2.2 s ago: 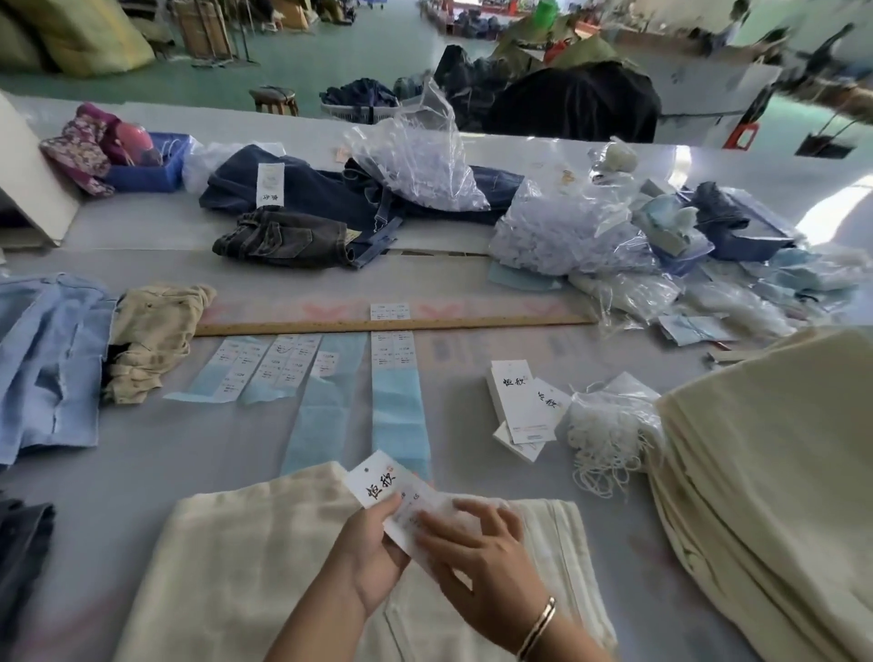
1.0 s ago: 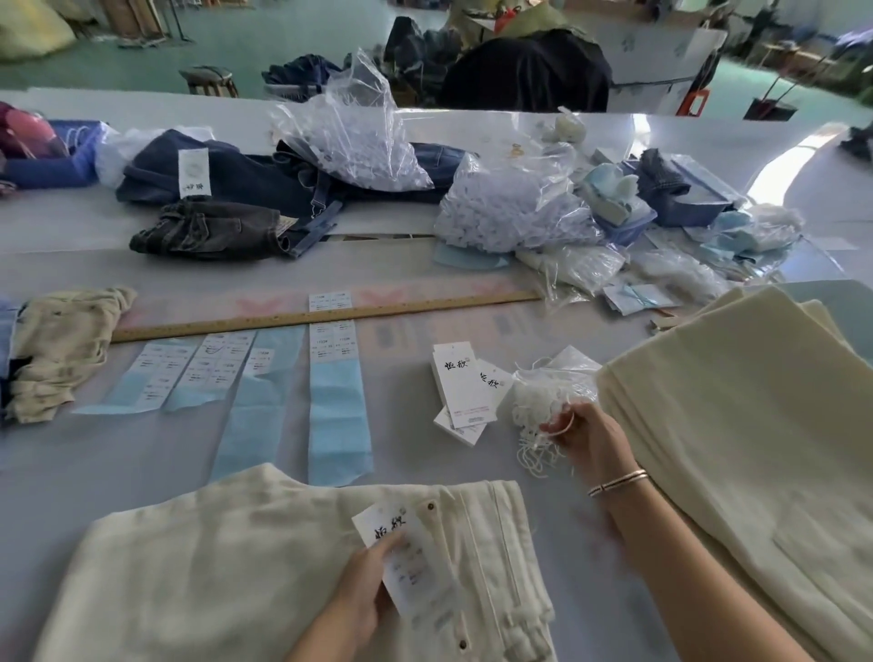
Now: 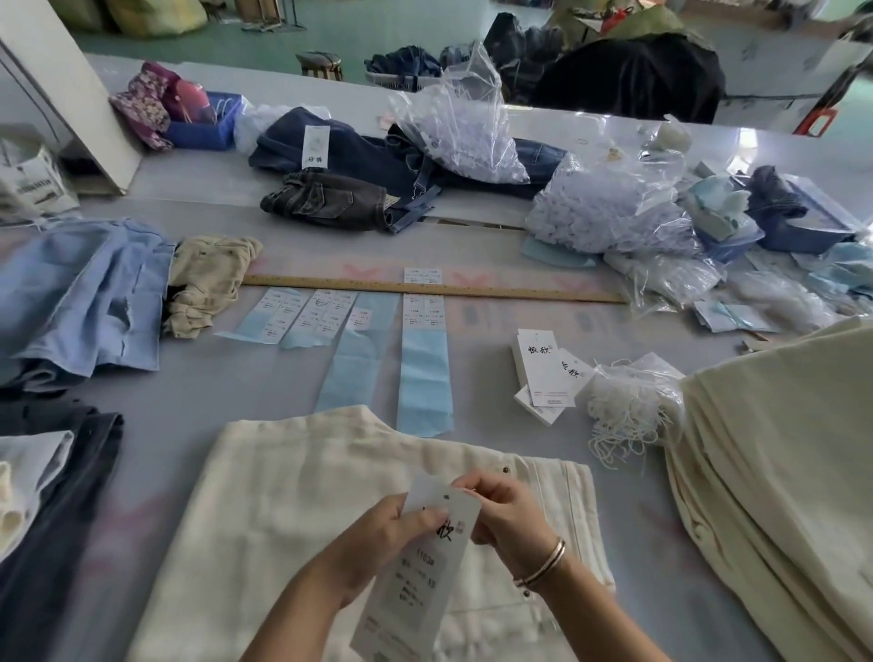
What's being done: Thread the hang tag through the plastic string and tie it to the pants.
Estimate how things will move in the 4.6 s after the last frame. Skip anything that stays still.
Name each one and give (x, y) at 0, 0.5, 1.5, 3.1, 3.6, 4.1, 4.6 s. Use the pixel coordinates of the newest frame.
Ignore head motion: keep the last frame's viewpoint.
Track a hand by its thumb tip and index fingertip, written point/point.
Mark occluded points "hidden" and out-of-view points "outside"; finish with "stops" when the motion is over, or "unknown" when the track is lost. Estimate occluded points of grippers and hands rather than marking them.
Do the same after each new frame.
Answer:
white hang tag: (416, 571) (414, 583) (461, 634) (542, 653) outside (537, 651) outside
white plastic string: (457, 490) (455, 501) hidden hidden (502, 546) (536, 581) (580, 590)
left hand: (451, 505)/(470, 522) (451, 507)/(462, 538) (475, 562)/(498, 590) (506, 561)/(520, 572) unknown
right hand: (451, 491)/(453, 503) (459, 506)/(446, 525) (476, 524)/(473, 541) unknown

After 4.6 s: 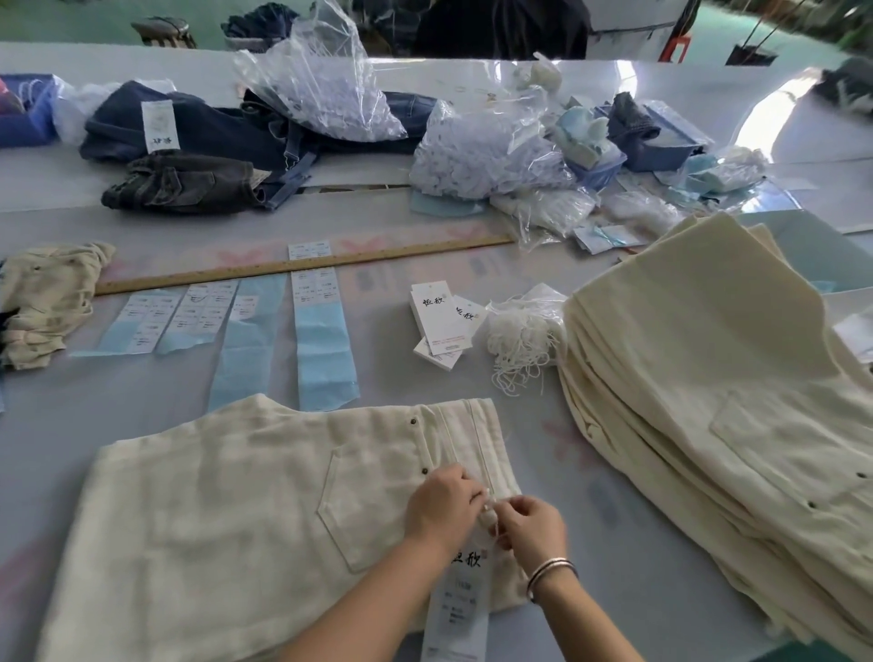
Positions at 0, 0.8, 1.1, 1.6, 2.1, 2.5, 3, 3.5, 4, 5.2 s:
white hang tag: (460, 601) (463, 587) (459, 580) (462, 568) (455, 567) (440, 560) (439, 564) (441, 564) (442, 564) (448, 567)
white plastic string: (491, 509) (479, 484) (474, 480) (469, 478) (458, 477) (443, 484) (436, 480) (439, 479) (445, 483) hidden
left hand: (488, 485)/(485, 485) (486, 486)/(493, 500) (475, 474)/(484, 494) (453, 462)/(465, 479) (445, 466)/(467, 484) (427, 473)/(444, 473) (432, 467)/(462, 471) (438, 467)/(470, 472) (439, 467)/(473, 480) (449, 466)/(479, 482)
right hand: (495, 507)/(489, 517) (482, 487)/(483, 492) (476, 484)/(479, 494) (502, 479)/(497, 497) (460, 482)/(457, 475) (454, 475)/(455, 480) (436, 480)/(431, 479) (442, 476)/(439, 478) (446, 474)/(446, 479) (452, 479)/(443, 478)

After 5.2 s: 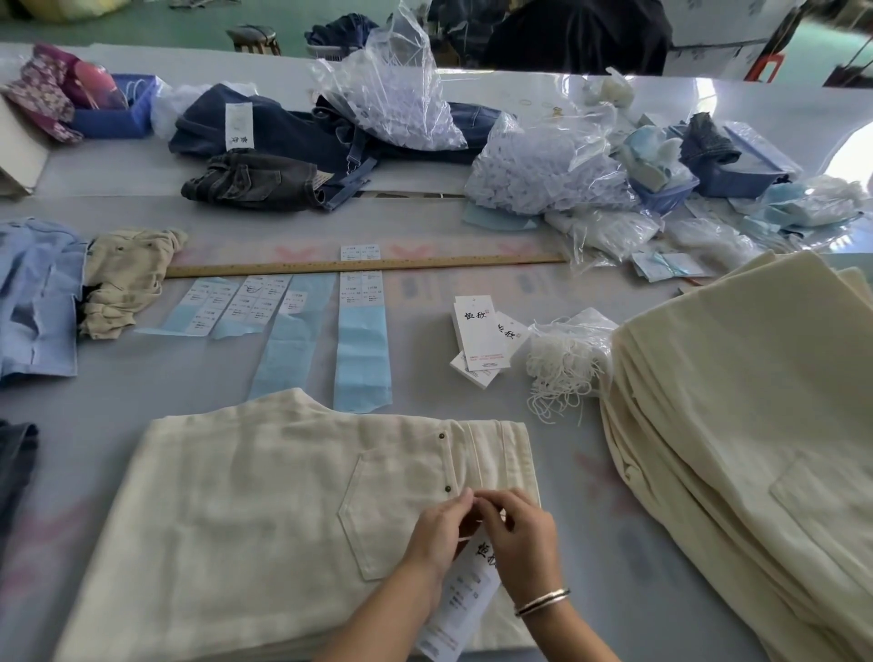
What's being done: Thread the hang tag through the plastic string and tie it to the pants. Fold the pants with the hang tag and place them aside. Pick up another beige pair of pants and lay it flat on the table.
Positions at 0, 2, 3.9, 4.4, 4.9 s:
folded beige pants: (771, 407) (771, 407) (238, 453) (317, 540) (261, 560)

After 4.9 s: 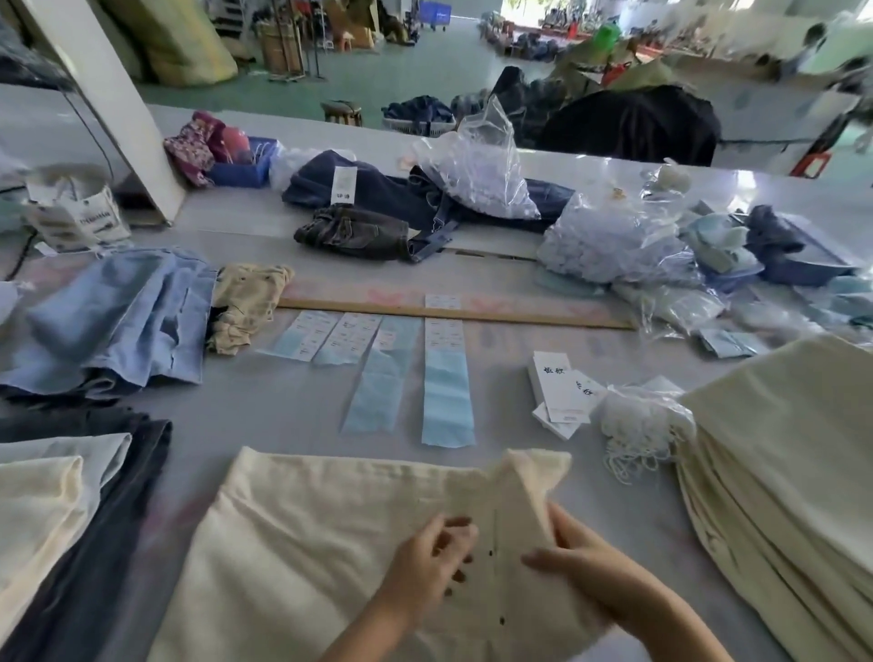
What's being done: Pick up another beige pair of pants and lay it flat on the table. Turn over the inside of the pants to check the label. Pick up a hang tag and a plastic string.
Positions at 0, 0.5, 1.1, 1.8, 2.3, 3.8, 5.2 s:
folded beige pants: (375, 573) (341, 581) (353, 579) (342, 582) (341, 579) (381, 527) (381, 527)
white hang tag: (559, 386) (559, 386) (559, 386) (559, 386) (559, 386) (562, 388) (412, 408)
left hand: (481, 529)/(474, 526) (451, 538)/(471, 537) (426, 549)/(458, 551) (442, 562)/(466, 546) (431, 577)/(459, 548) (478, 574)/(454, 460) (416, 378)/(420, 385)
right hand: (518, 563)/(505, 504) (450, 527)/(466, 491) (531, 513)/(502, 491) (478, 475)/(458, 489) (475, 477)/(452, 489) (555, 409)/(566, 421) (439, 374)/(440, 382)

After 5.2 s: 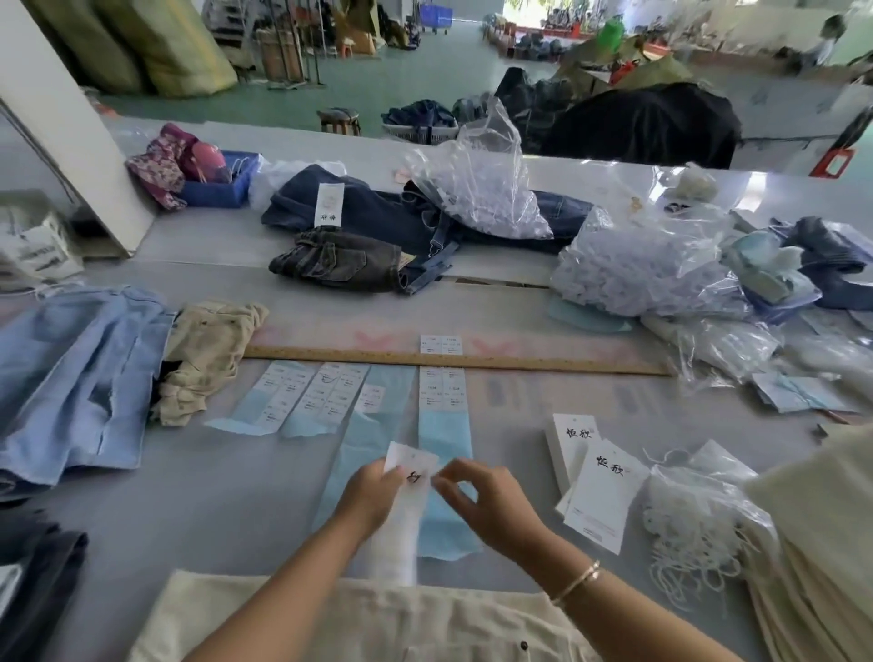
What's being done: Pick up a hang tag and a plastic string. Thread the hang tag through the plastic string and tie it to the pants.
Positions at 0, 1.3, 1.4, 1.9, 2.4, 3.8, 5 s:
white hang tag: (398, 512) (343, 495) (325, 486) (376, 569) (406, 620) outside outside
small white sticker label: (370, 399) (435, 351) (437, 365) (373, 563) (407, 614) outside outside
light blue backing strip: (363, 444) (377, 411) (362, 431) (350, 456) stops
left hand: (404, 465)/(409, 472) (343, 452)/(351, 460) (325, 443)/(336, 449) (359, 505)/(388, 508) (409, 583)/(424, 562) (503, 651)/(500, 618) (567, 637)/(577, 657)
right hand: (430, 478)/(433, 484) (453, 346)/(446, 348) (459, 362)/(449, 361) (392, 582)/(381, 566) outside (668, 604)/(674, 617) (638, 541)/(632, 540)

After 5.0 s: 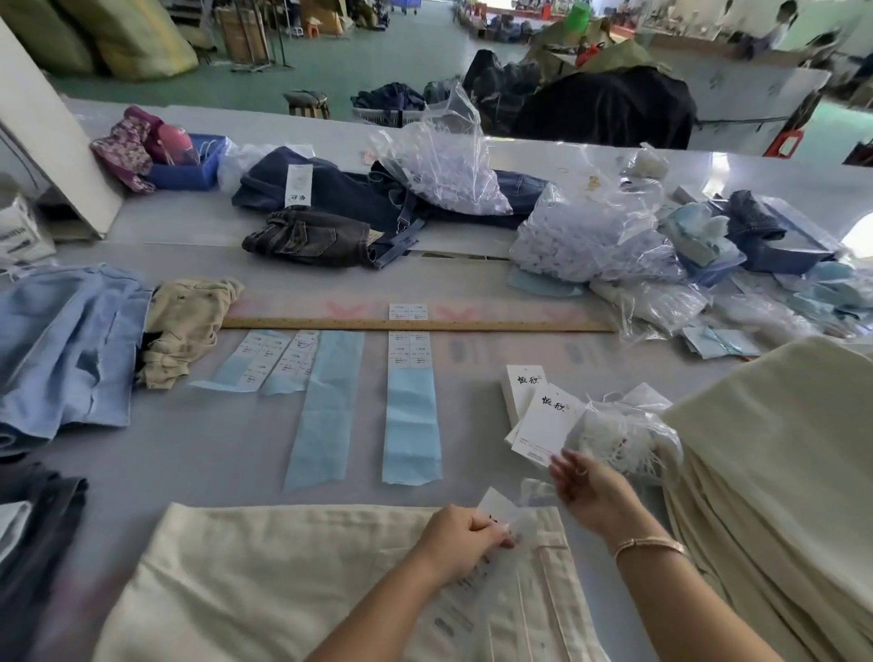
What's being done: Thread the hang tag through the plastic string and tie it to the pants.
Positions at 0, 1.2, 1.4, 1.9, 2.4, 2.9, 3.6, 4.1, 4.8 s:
white hang tag: (471, 573) (392, 637) (391, 634) (388, 632) (413, 642) (418, 652) outside outside (560, 650)
white plastic string: (570, 467) (451, 564) (467, 578) (450, 610) (472, 565) (466, 566) (498, 574) (516, 578) (539, 550)
small white sticker label: (471, 573) (395, 631) (394, 630) (400, 639) (407, 649) (415, 659) outside outside (559, 653)
left hand: (506, 524)/(514, 539) (451, 582)/(451, 596) (447, 592)/(442, 612) (448, 616)/(451, 607) (439, 618)/(458, 555) (448, 614)/(466, 562) (510, 625)/(516, 639) (500, 557)/(500, 548) (540, 535)/(533, 530)
right hand: (569, 457)/(563, 454) (456, 572)/(461, 584) (466, 590)/(461, 591) (447, 607)/(447, 616) (466, 564)/(462, 585) (467, 574)/(457, 599) (492, 585)/(486, 623) (557, 574)/(543, 580) (549, 585)/(532, 563)

